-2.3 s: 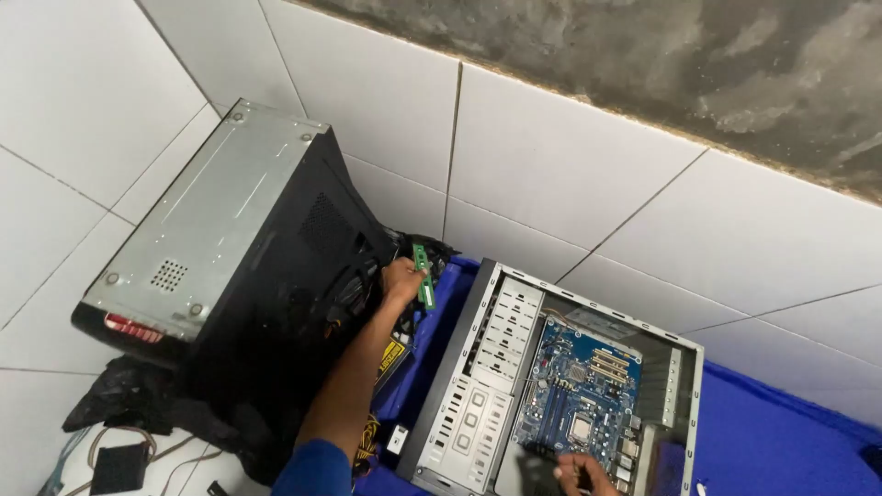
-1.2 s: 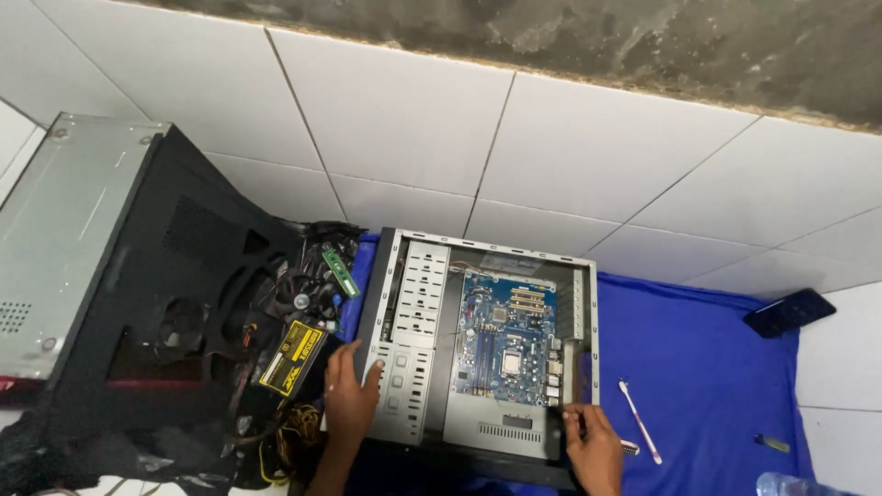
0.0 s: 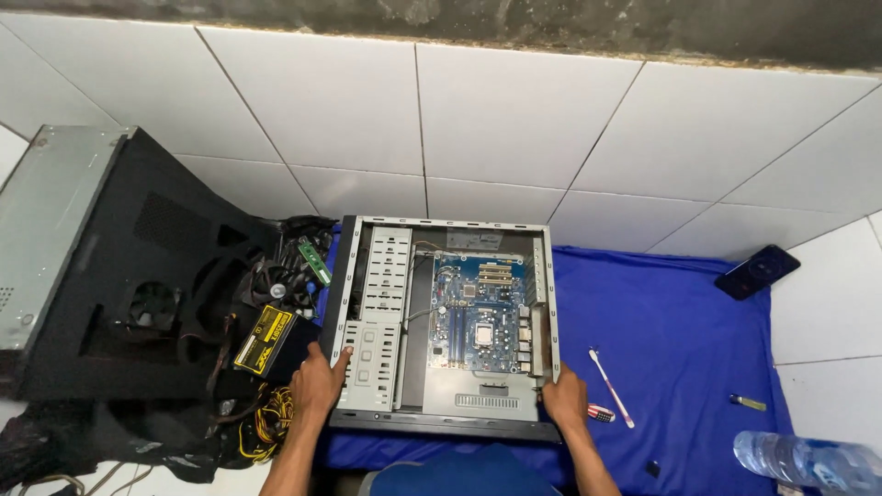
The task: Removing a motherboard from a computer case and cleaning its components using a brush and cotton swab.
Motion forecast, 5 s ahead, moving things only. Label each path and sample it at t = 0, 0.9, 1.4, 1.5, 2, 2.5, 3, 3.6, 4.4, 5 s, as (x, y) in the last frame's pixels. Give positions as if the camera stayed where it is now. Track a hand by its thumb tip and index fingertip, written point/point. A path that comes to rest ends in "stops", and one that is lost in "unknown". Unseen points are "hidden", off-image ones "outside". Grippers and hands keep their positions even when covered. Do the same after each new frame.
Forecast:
small square CPU chip: (484, 335) (484, 335) (484, 335) (484, 335) (484, 335) (484, 335) (484, 335) (483, 345) (462, 316) (322, 272)
left hand: (347, 349)/(318, 353) (467, 330)/(448, 304) (474, 330)/(449, 301) (474, 331)/(453, 302) (467, 336)/(469, 334) (457, 379)/(462, 385) (469, 352)/(484, 330) (483, 359)/(483, 353) (451, 314)/(460, 307) (325, 271)/(322, 264)
right hand: (551, 373)/(550, 369) (546, 373)/(551, 372) (547, 375)/(549, 367) (549, 376)/(548, 367) (545, 374)/(549, 369) (549, 381)/(553, 369) (547, 379)/(551, 368) (548, 380)/(552, 366) (550, 383)/(553, 370) (562, 385)/(569, 371)

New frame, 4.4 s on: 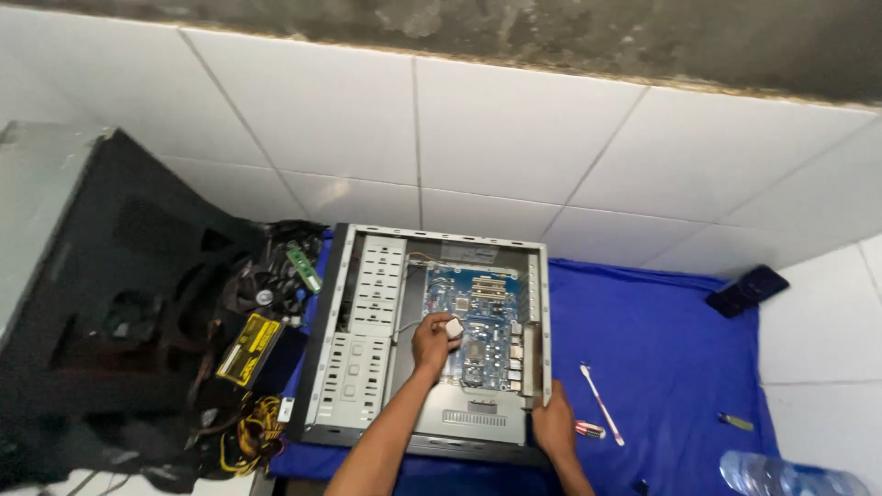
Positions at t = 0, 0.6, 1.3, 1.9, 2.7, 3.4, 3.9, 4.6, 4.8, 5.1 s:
small square CPU chip: (453, 328) (311, 277) (317, 290) (322, 299) stops
silver metal drive: (285, 409) (285, 409) (285, 409) (287, 410) (289, 411) (267, 411) (268, 410) (261, 384) (266, 382) (281, 375)
left hand: (443, 325)/(452, 319) (314, 276)/(311, 270) (330, 296)/(332, 291) (325, 345)/(315, 330) (273, 433)/(298, 388) (230, 429)/(250, 397) (251, 420)/(250, 399) (265, 407)/(237, 408) (269, 404)/(242, 415) (287, 403)/(248, 398)
right hand: (541, 398)/(544, 385) (552, 399)/(560, 385) (414, 372)/(418, 334) (414, 414)/(404, 401) (457, 417)/(450, 414) (433, 429)/(438, 427) (429, 424)/(437, 422) (426, 421)/(432, 419) (427, 420)/(431, 417) (458, 404)/(454, 395)

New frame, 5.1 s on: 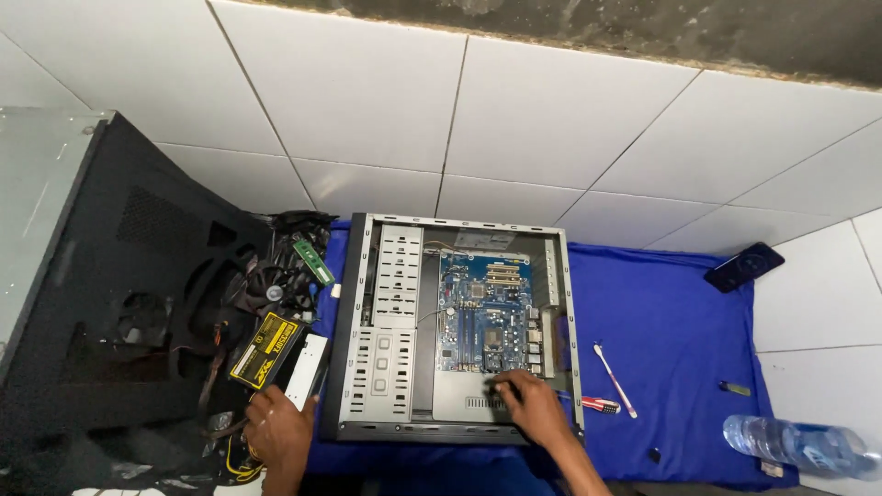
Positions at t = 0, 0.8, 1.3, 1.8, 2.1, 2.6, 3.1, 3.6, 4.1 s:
red and white screwdriver: (597, 404) (597, 404) (597, 404) (604, 402) (659, 362) (559, 368) (544, 371) stops
left hand: (315, 398)/(274, 397) (321, 396)/(290, 395) (308, 382)/(272, 373) (404, 374)/(393, 351) (458, 383)/(457, 366) (458, 381)/(465, 369) (453, 378)/(457, 369) stops
right hand: (499, 388)/(493, 380) (512, 370)/(508, 368) (613, 392)/(605, 385) (611, 412)/(615, 402) (666, 379)/(681, 362) (559, 379)/(560, 360) (545, 384)/(543, 366) stops

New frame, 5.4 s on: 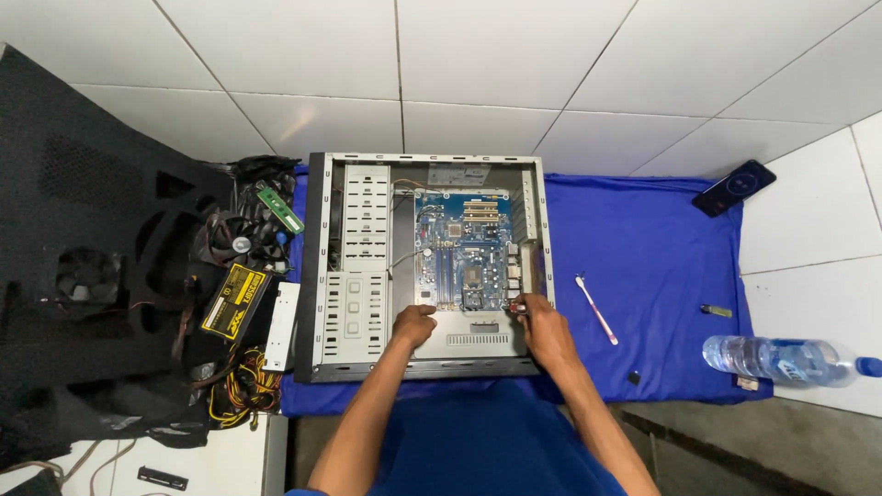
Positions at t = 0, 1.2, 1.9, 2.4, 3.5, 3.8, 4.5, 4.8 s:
red and white screwdriver: (517, 306) (511, 299) (506, 301) (506, 302) (508, 299) (508, 296) (484, 201) (469, 181)
left hand: (431, 321)/(431, 309) (433, 311)/(434, 300) (501, 315)/(510, 311) (497, 311)/(507, 309) (512, 312)/(508, 309) (515, 312)/(516, 304) (436, 281)/(412, 261) (431, 287)/(420, 269)
right hand: (521, 321)/(519, 305) (517, 307)/(515, 301) (513, 309)/(507, 294) (515, 310)/(509, 308) (517, 316)/(514, 302) (525, 318)/(514, 296) (483, 209)/(488, 191) (464, 189)/(471, 174)

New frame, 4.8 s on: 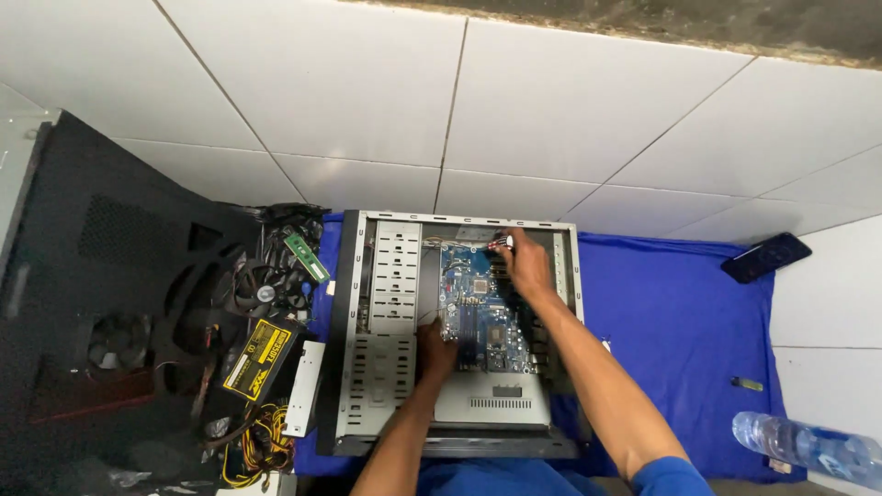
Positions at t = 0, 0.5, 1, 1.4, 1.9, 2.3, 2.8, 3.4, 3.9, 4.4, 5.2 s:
red and white screwdriver: (500, 245) (493, 245) (487, 239) (493, 245) (629, 305) (598, 369) hidden hidden hidden hidden hidden
left hand: (452, 342)/(441, 322) (444, 337)/(447, 330) (450, 338)/(448, 327) (447, 334)/(448, 325) (460, 343)/(453, 344) (442, 278)/(443, 273) (434, 272)/(444, 272) (427, 275)/(421, 277) (458, 316)/(456, 298) (450, 340)/(432, 335) (438, 331)/(434, 333)
right hand: (496, 253)/(502, 238) (490, 252)/(497, 238) (480, 251)/(483, 243) (491, 260)/(486, 257) (643, 318)/(646, 308) (615, 383)/(613, 377) (602, 350)/(599, 337) (560, 354)/(582, 328) (565, 355)/(591, 328) (507, 364)/(504, 364) (519, 365)/(515, 365)

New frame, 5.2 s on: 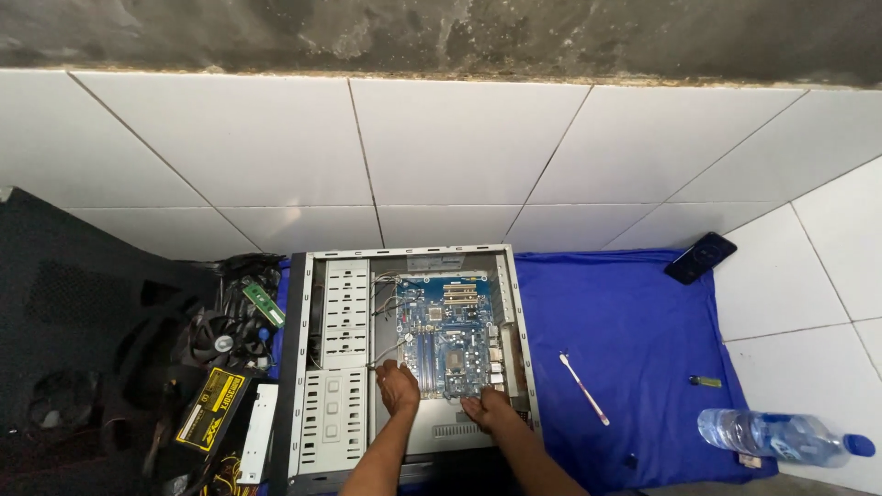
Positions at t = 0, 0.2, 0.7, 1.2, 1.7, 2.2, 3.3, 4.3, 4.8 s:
blue motherboard: (446, 336) (448, 336) (445, 328) (447, 334) (442, 337) (448, 336) (479, 357) (463, 365) (534, 373)
thin grey-green cable: (387, 350) (387, 350) (387, 350) (387, 350) (387, 350) (387, 350) (387, 350) (361, 355) (171, 352)
left hand: (400, 364)/(397, 366) (399, 361)/(395, 360) (397, 340)/(397, 348) (401, 356)/(394, 354) (401, 365)/(392, 359) (397, 369)/(399, 361) (416, 396)/(395, 376) (308, 380)/(333, 347) (129, 376)/(170, 356)
right hand: (483, 389)/(481, 390) (478, 396)/(475, 396) (479, 384)/(473, 380) (480, 389)/(476, 385) (484, 387)/(478, 385) (480, 397)/(471, 395) (546, 420)/(563, 425) (535, 459)/(535, 440) (598, 460)/(597, 467)

